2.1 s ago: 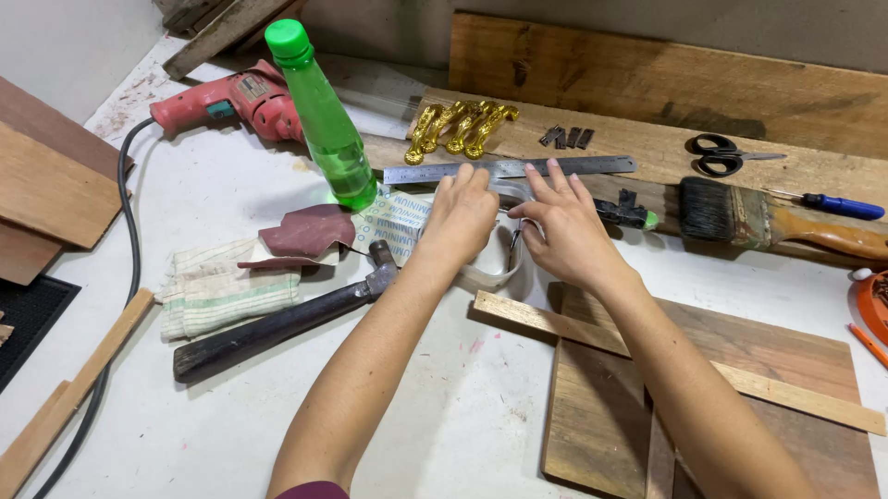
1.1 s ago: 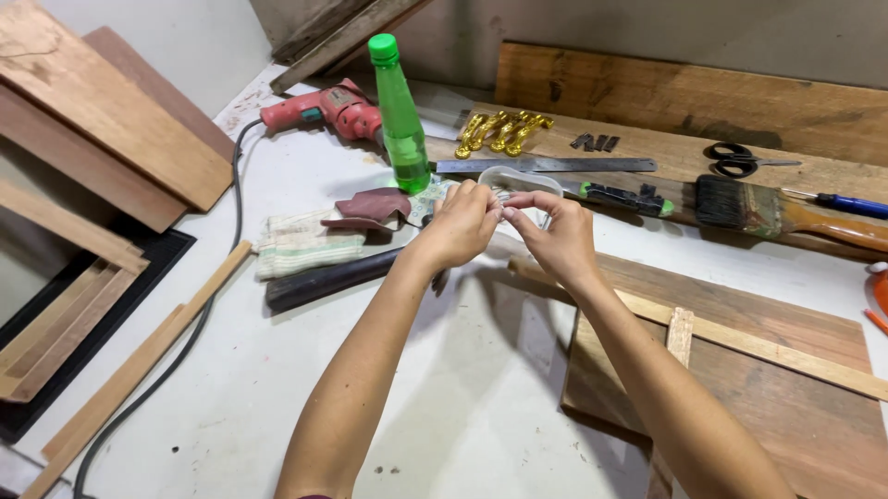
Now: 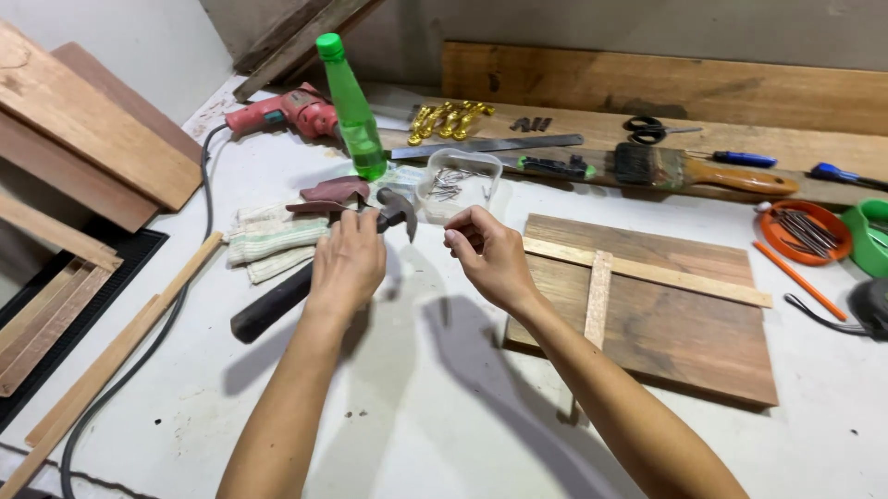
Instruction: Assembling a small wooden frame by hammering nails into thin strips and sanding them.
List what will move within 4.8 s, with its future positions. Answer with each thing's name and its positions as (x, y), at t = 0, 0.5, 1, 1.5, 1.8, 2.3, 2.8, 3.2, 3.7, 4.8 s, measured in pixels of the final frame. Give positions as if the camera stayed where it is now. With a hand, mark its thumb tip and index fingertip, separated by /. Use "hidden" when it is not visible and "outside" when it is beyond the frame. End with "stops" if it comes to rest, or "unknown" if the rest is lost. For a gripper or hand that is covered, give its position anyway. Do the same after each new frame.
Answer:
black-handled claw hammer: (316, 274) (531, 225) (602, 231) (605, 245) (604, 246) (575, 231) (583, 238) (583, 238) (585, 238) (531, 280)
small metal nail: (448, 231) (653, 246) hidden hidden hidden (630, 246) hidden hidden hidden hidden
left hand: (376, 236)/(373, 212) (567, 243)/(550, 230) (635, 275)/(633, 222) (624, 288)/(611, 246) (624, 286)/(610, 248) (590, 257)/(587, 241) (605, 265)/(600, 234) (600, 263)/(600, 232) (597, 261)/(598, 233) (630, 240)/(601, 235)
right hand: (448, 234)/(450, 231) (659, 250)/(655, 247) (666, 260)/(659, 259) (656, 263)/(655, 261) (654, 265)/(655, 263) (637, 250)/(634, 246) (628, 246)/(625, 241) (625, 248)/(624, 244) (623, 248)/(625, 241) (623, 250)/(642, 232)

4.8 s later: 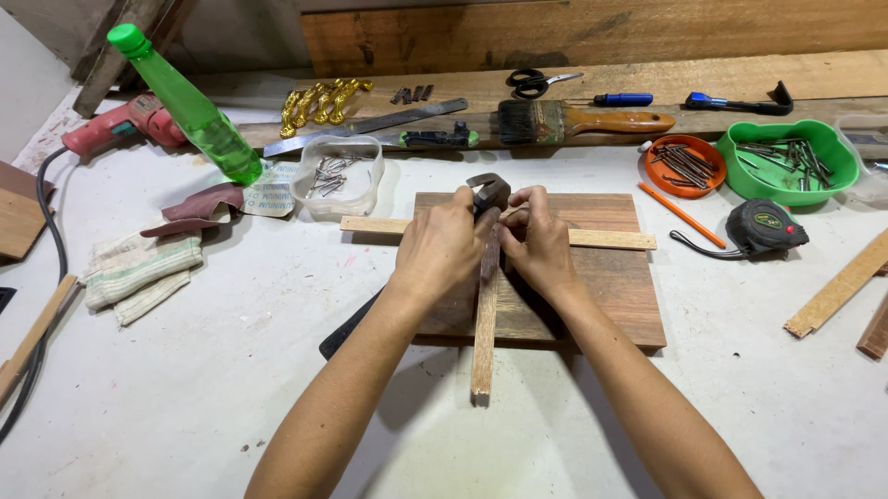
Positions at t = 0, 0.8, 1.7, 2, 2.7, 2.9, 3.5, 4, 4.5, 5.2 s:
black-handled claw hammer: (416, 270) (416, 274) (421, 273) (468, 219) (465, 233) (469, 235) (465, 222) (489, 206) (489, 198) (461, 211)
left hand: (493, 214)/(469, 213) (491, 218)/(467, 215) (493, 217)/(472, 215) (487, 225)/(465, 225) (491, 276)/(457, 237) (492, 276)/(455, 239) (479, 229)/(458, 235) (504, 215)/(480, 214) (500, 203)/(477, 213) (470, 236)/(459, 210)
right hand: (502, 223)/(515, 201) (501, 225)/(517, 188) (497, 222)/(515, 194) (500, 221)/(510, 193) (500, 222)/(497, 214) (501, 221)/(496, 213) (498, 226)/(501, 194) (499, 222)/(521, 200) (502, 220)/(522, 199) (502, 243)/(510, 199)

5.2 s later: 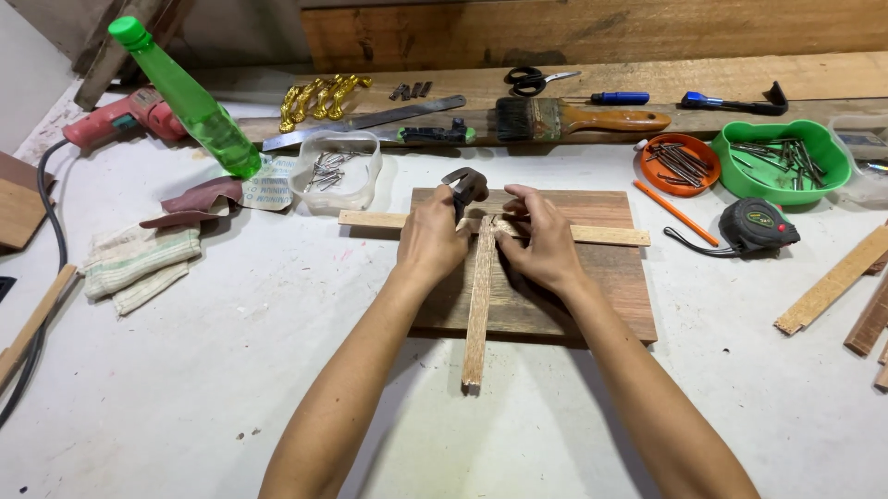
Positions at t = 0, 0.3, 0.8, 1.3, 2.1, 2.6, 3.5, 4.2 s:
black-handled claw hammer: (459, 202) (427, 255) (460, 208) (413, 270) (416, 262) (418, 260) (453, 201) (415, 261)
left hand: (468, 227)/(458, 202) (456, 230)/(457, 207) (478, 215)/(468, 205) (480, 218)/(462, 214) (484, 201)/(464, 202) (487, 206)/(468, 200) (469, 220)/(455, 195) (447, 238)/(451, 207)
right hand: (499, 235)/(508, 191) (501, 236)/(506, 218) (491, 235)/(498, 222) stops

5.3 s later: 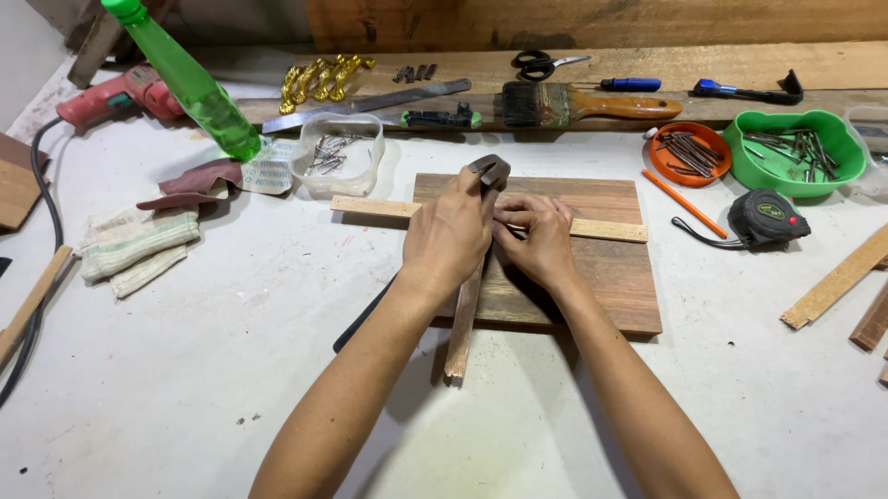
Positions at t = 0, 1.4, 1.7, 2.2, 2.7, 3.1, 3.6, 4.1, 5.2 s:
black-handled claw hammer: (422, 256) (451, 230) (454, 232) (454, 232) (455, 232) (450, 230) (436, 245) (408, 327) (480, 292)
short notched wooden strip: (468, 297) (458, 298) (458, 299) (460, 298) (459, 299) (460, 299) (460, 279) stops
left hand: (491, 196)/(473, 189) (478, 261)/(454, 238) (477, 264)/(457, 245) (475, 261)/(461, 240) (473, 262)/(460, 244) (470, 263)/(455, 255) (449, 269)/(439, 257) (482, 310)/(473, 276) (574, 313)/(594, 269)
right hand: (494, 228)/(497, 220) (495, 231)/(489, 191) (494, 232)/(487, 195) (493, 233)/(484, 196) (493, 234)/(484, 197) (491, 236)/(482, 198) (483, 247)/(489, 205) (494, 306)/(506, 252) (594, 348)/(613, 275)

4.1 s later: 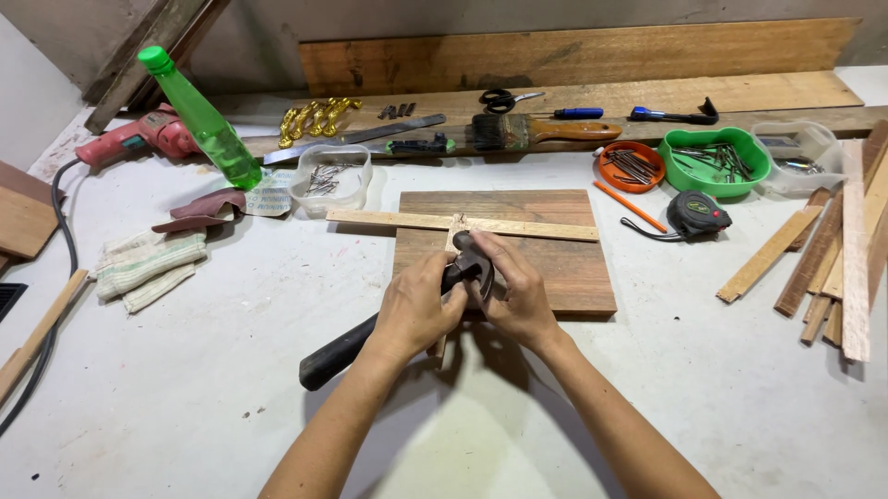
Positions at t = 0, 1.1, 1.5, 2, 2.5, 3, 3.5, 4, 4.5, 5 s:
black-handled claw hammer: (395, 319) (456, 281) (367, 281) (205, 293) (177, 298) (180, 303) (189, 281) stops
left hand: (459, 286)/(449, 259) (534, 283)/(547, 244) (431, 269)/(432, 234) (248, 266)/(237, 233) (200, 267)/(187, 239) (204, 268)/(192, 241) (222, 257)/(213, 230) (405, 275)/(399, 242) (548, 288)/(552, 250) (712, 298)/(721, 261)
right hand: (468, 281)/(474, 232) (552, 308)/(560, 243) (452, 289)/(440, 227) (264, 285)/(234, 224) (215, 278)/(195, 229) (217, 279)/(205, 235) (250, 288)/(227, 241) (408, 289)/(403, 240) (552, 309)/(563, 252) (712, 316)/(733, 261)

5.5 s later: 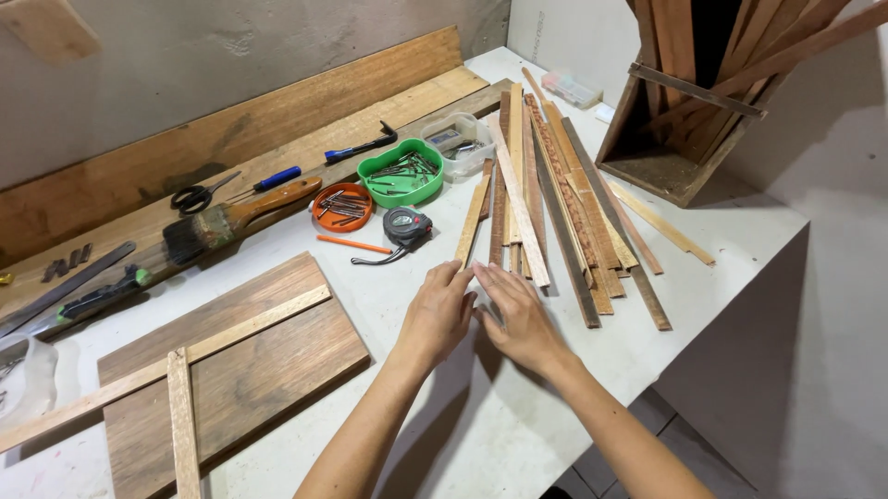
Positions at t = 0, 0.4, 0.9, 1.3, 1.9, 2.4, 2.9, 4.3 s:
reddish-tan wooden strip: hidden hidden hidden hidden (508, 158) (515, 179) (390, 265) outside
pale pinkish wooden strip: (518, 200) (507, 191) (504, 156) (497, 155) (492, 179) (492, 179) (492, 179) hidden
left hand: (469, 298)/(469, 267) (522, 249)/(521, 228) (499, 218)/(487, 197) (514, 214)/(500, 211) (502, 212)/(498, 213) (437, 251)/(440, 234) (314, 360)/(307, 339) outside
right hand: (483, 312)/(477, 262) (534, 264)/(536, 225) (537, 246)/(534, 222) (522, 245)/(517, 226) (527, 241)/(523, 209) (487, 236)/(469, 210) (373, 300)/(344, 292) outside

